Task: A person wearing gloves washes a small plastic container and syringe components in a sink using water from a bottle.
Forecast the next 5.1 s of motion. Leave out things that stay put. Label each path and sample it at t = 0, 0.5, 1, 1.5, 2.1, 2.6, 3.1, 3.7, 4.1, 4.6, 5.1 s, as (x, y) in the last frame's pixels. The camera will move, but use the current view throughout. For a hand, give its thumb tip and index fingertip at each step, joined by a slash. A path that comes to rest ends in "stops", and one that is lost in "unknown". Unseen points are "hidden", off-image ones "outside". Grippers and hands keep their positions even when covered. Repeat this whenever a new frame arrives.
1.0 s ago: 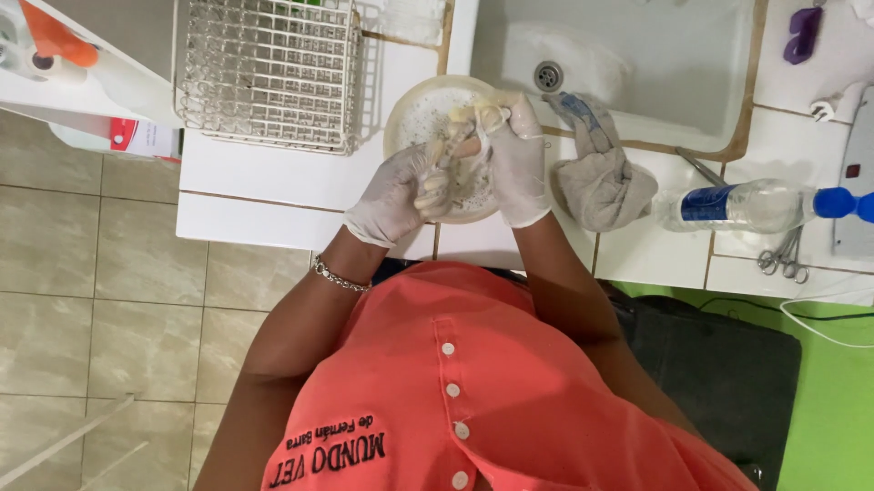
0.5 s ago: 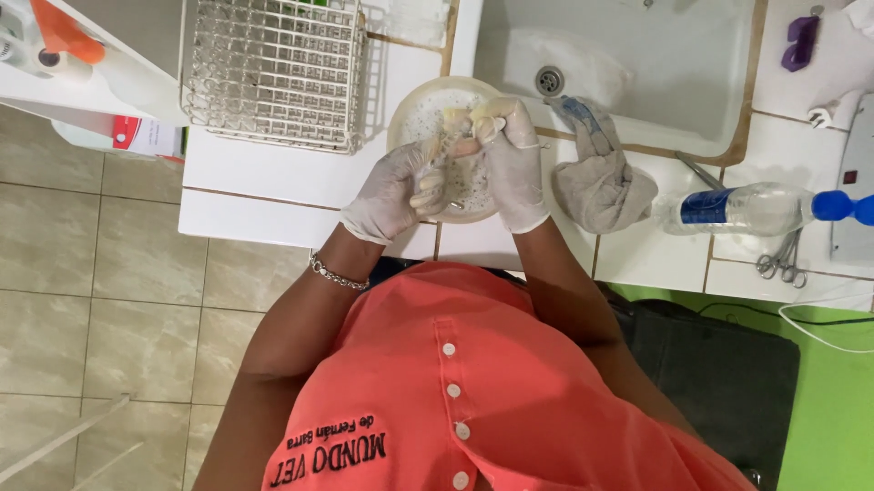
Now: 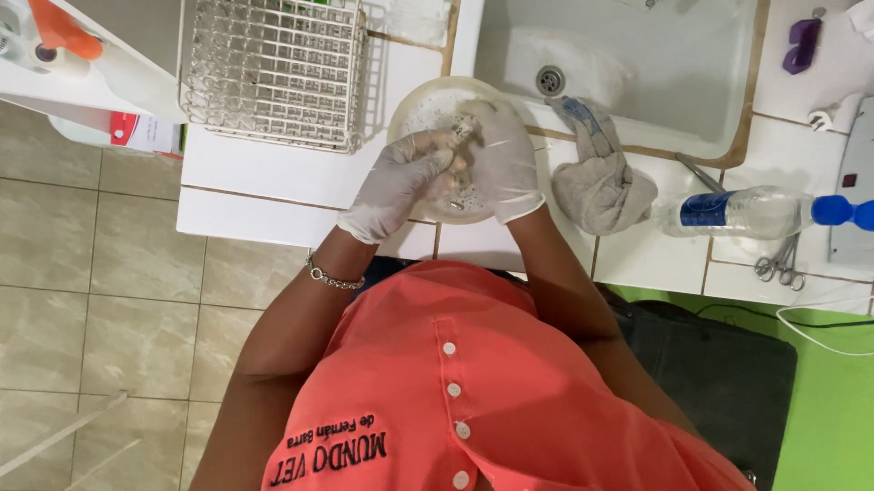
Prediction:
small syringe component: (460, 134) (444, 125) (448, 122) (444, 127) (454, 127) (449, 126) (451, 127) (451, 138) stops
small pale yellow sponge: (477, 115) (471, 119) (475, 118) (458, 121) (469, 116) (470, 117) (473, 115) (456, 124) (452, 124) (458, 124) (463, 119)
left hand: (458, 152)/(462, 141) (443, 138)/(446, 120) (446, 141)/(446, 117) (443, 140)/(445, 119) (450, 140)/(453, 115) (442, 147)/(446, 123) (443, 147)/(445, 127) (450, 142)/(461, 145) (449, 146)/(460, 141) (452, 145)/(465, 146) (453, 145)/(468, 149)
right hand: (474, 131)/(476, 126) (456, 120)/(467, 119) (475, 107)/(476, 109) (449, 118)/(452, 126) (474, 107)/(469, 107) (473, 106)/(467, 100) (480, 109)/(474, 102) (441, 132)/(442, 121) (443, 134)/(442, 117) (451, 127)/(447, 118) (470, 126)/(459, 130)

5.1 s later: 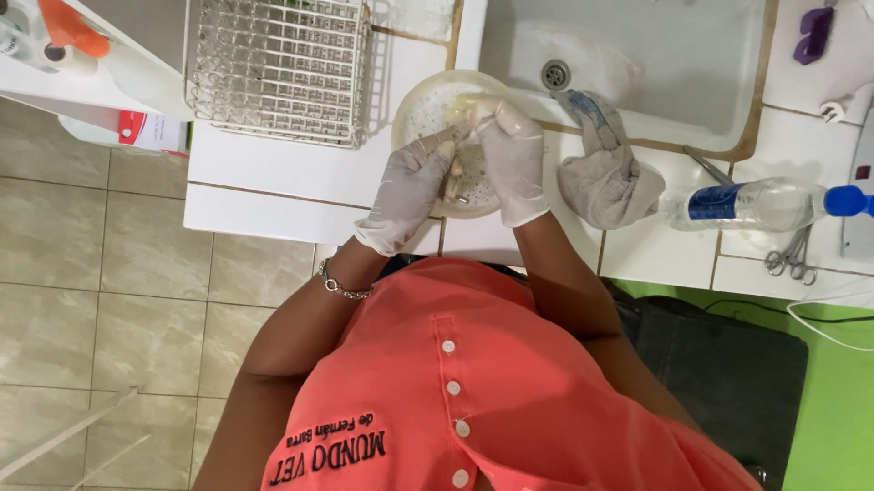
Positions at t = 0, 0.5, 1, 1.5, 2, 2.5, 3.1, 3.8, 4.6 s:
small syringe component: (459, 132) (454, 124) (443, 122) (457, 123) (468, 121) (454, 120) (470, 130) (463, 124) hidden
small pale yellow sponge: (467, 112) (469, 122) (458, 116) (477, 102) (492, 99) (471, 121) (486, 100) (484, 95) (450, 140)
left hand: (457, 138)/(472, 142) (432, 127)/(454, 122) (438, 128)/(450, 107) (455, 138)/(462, 122) (451, 131)/(466, 123) (457, 136)/(447, 106) (452, 148)/(452, 128) (449, 141)/(451, 119) (450, 149)/(435, 145)
right hand: (475, 119)/(463, 123) (499, 129)/(510, 138) (459, 119)/(447, 115) (484, 97)/(481, 103) (488, 105)/(484, 94) (475, 148)/(470, 133) (474, 115)/(470, 97) (488, 95)/(484, 70) (470, 156)/(441, 136)

